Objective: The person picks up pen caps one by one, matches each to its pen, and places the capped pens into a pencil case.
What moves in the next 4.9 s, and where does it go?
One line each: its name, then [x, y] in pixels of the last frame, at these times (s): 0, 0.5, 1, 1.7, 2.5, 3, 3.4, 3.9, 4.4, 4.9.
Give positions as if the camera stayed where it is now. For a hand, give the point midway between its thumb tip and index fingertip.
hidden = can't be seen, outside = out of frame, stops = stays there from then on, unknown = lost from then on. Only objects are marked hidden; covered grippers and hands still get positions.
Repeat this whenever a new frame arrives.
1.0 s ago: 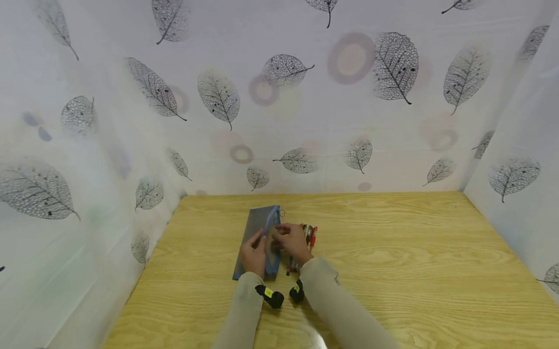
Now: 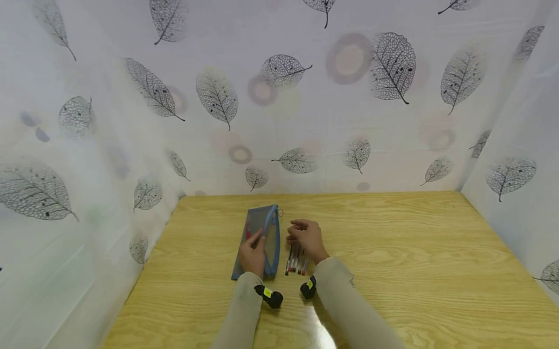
red-capped pen: [307, 256] [307, 256] [308, 251] [309, 251] [312, 252] stops
right hand: [289, 226] [306, 228] [313, 233] [314, 236] stops

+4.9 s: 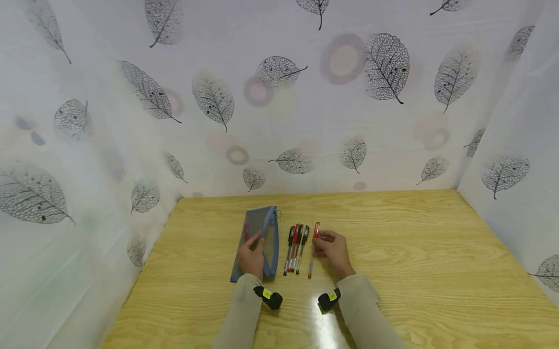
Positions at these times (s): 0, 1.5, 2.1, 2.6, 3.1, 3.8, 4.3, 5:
red-capped pen: [314, 250] [294, 241] [282, 238] [274, 238] [270, 243] hidden hidden hidden
right hand: [315, 237] [294, 227] [282, 226] [273, 227] [268, 230] [273, 230] [285, 227] [303, 230]

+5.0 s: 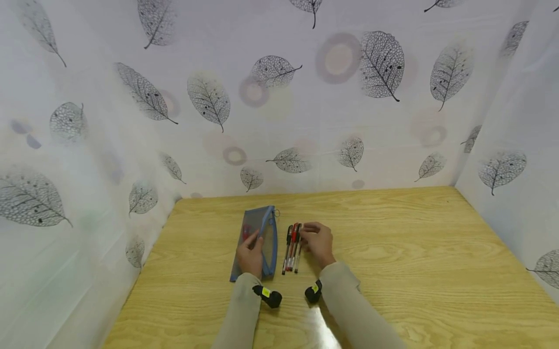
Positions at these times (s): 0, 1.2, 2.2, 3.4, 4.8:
black-capped pen: [300, 250] [300, 249] [304, 250] [304, 249] [312, 247]
right hand: [301, 229] [305, 235] [306, 236] [307, 236] [312, 237]

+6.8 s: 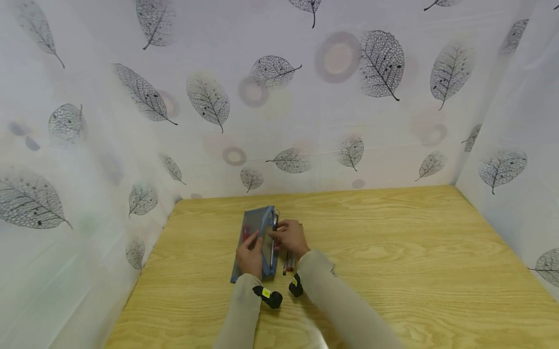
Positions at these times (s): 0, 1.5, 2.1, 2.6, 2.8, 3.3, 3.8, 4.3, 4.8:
right hand: [270, 232] [290, 228] [299, 231] [300, 233] [300, 234] [301, 233] [304, 234] stops

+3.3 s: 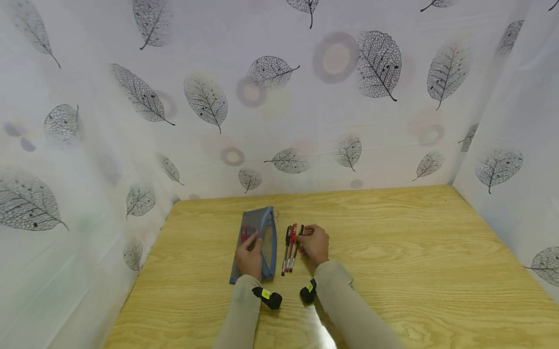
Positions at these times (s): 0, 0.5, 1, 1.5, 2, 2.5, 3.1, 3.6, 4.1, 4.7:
black-capped pen: [297, 248] [301, 249] [303, 250] [304, 250] [305, 250] [305, 250] [302, 247] [294, 244] [282, 240] [272, 241]
right hand: [299, 233] [302, 234] [304, 234] [303, 235] [303, 235] [303, 236] [303, 233] [296, 228] [282, 226] [271, 230]

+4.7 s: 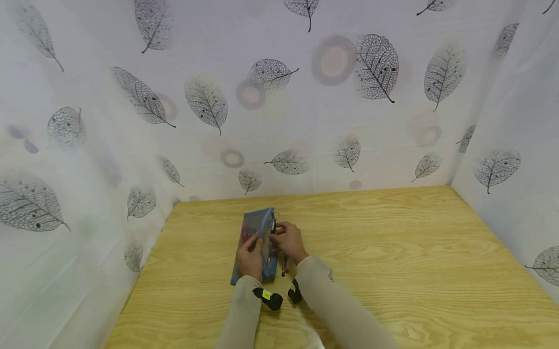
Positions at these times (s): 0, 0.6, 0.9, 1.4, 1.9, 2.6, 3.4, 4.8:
right hand: [271, 231] [268, 233] [273, 233] [283, 232] [293, 231] stops

